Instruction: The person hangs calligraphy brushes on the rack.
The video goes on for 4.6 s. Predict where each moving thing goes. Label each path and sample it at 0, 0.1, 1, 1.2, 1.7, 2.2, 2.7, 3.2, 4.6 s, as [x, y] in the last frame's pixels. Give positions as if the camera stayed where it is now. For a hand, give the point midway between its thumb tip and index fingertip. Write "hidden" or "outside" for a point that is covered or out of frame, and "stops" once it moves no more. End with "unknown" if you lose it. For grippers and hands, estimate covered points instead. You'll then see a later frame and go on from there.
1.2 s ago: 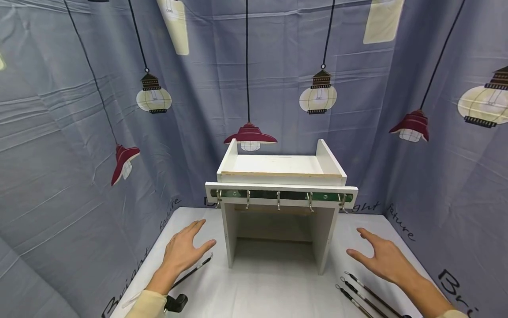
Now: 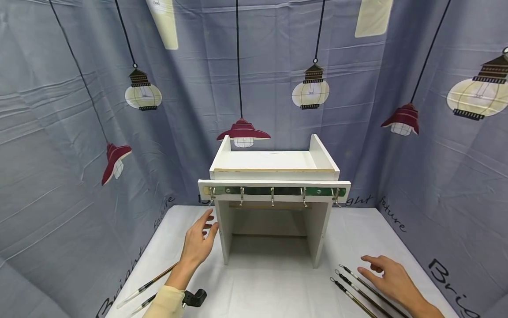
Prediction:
dark-handled calligraphy brush: [372, 290] [372, 290] [372, 290] [372, 290] [370, 285] [370, 285] [372, 284] [377, 278] [374, 254]
right hand: [366, 266] [367, 267] [370, 279] [369, 282] [369, 285] [370, 286] [374, 284] [377, 276] [373, 249]

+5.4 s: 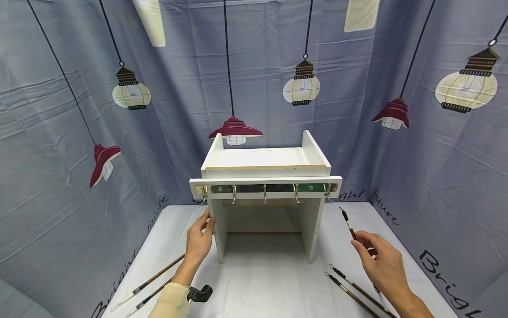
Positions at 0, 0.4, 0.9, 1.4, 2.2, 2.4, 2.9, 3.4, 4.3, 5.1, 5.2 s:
dark-handled calligraphy brush: [361, 249] [358, 252] [352, 253] [345, 252] [343, 251] [339, 249] [329, 242] [325, 231] stops
right hand: [359, 240] [358, 239] [353, 237] [347, 237] [345, 235] [342, 233] [336, 229] [332, 223] [342, 228] [370, 248] [373, 252]

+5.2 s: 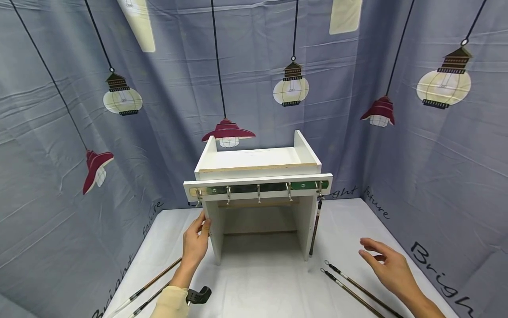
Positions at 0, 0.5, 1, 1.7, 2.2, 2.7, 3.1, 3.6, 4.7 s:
brown-handled calligraphy brush: [362, 289] [362, 289] [362, 289] [362, 289] [362, 289] [362, 289] [361, 287] [361, 287] [367, 278]
right hand: [365, 245] [368, 256] [368, 265] [367, 274] [365, 277] [362, 281] [360, 283] [359, 286] [369, 276]

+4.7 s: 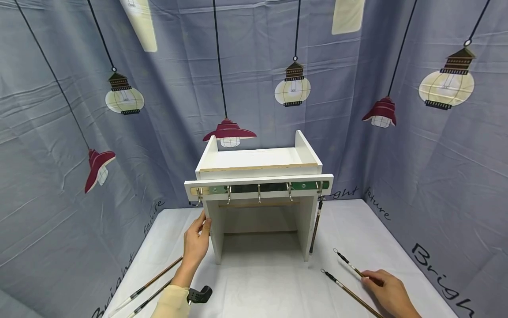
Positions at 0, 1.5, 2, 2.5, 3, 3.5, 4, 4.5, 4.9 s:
brown-handled calligraphy brush: [367, 279] [366, 267] [364, 263] [362, 259] [359, 256] [354, 256] [347, 253] [340, 250] [331, 246]
right hand: [369, 277] [367, 262] [363, 257] [361, 251] [360, 248] [356, 246] [349, 244] [341, 242] [333, 240]

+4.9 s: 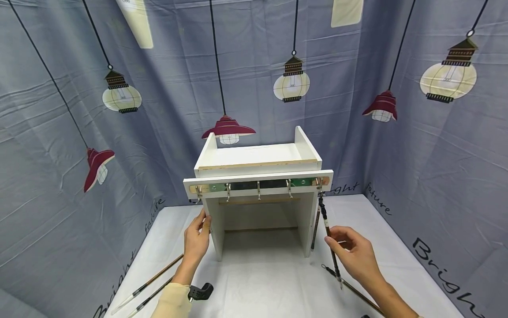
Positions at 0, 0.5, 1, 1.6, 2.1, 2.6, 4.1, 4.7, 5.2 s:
brown-handled calligraphy brush: [331, 243] [322, 243] [315, 242] [304, 241] [301, 240] [300, 241] [289, 231] stops
right hand: [333, 236] [324, 234] [317, 235] [307, 235] [304, 234] [302, 234] [294, 228] [296, 228] [304, 232]

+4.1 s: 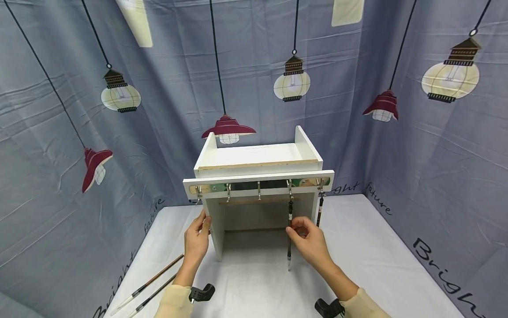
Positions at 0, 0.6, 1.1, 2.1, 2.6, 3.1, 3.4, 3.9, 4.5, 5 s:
right hand: [295, 228] [296, 228] [304, 232] [328, 245] [341, 250] [351, 259] [354, 264] [355, 274] [356, 278] [353, 281]

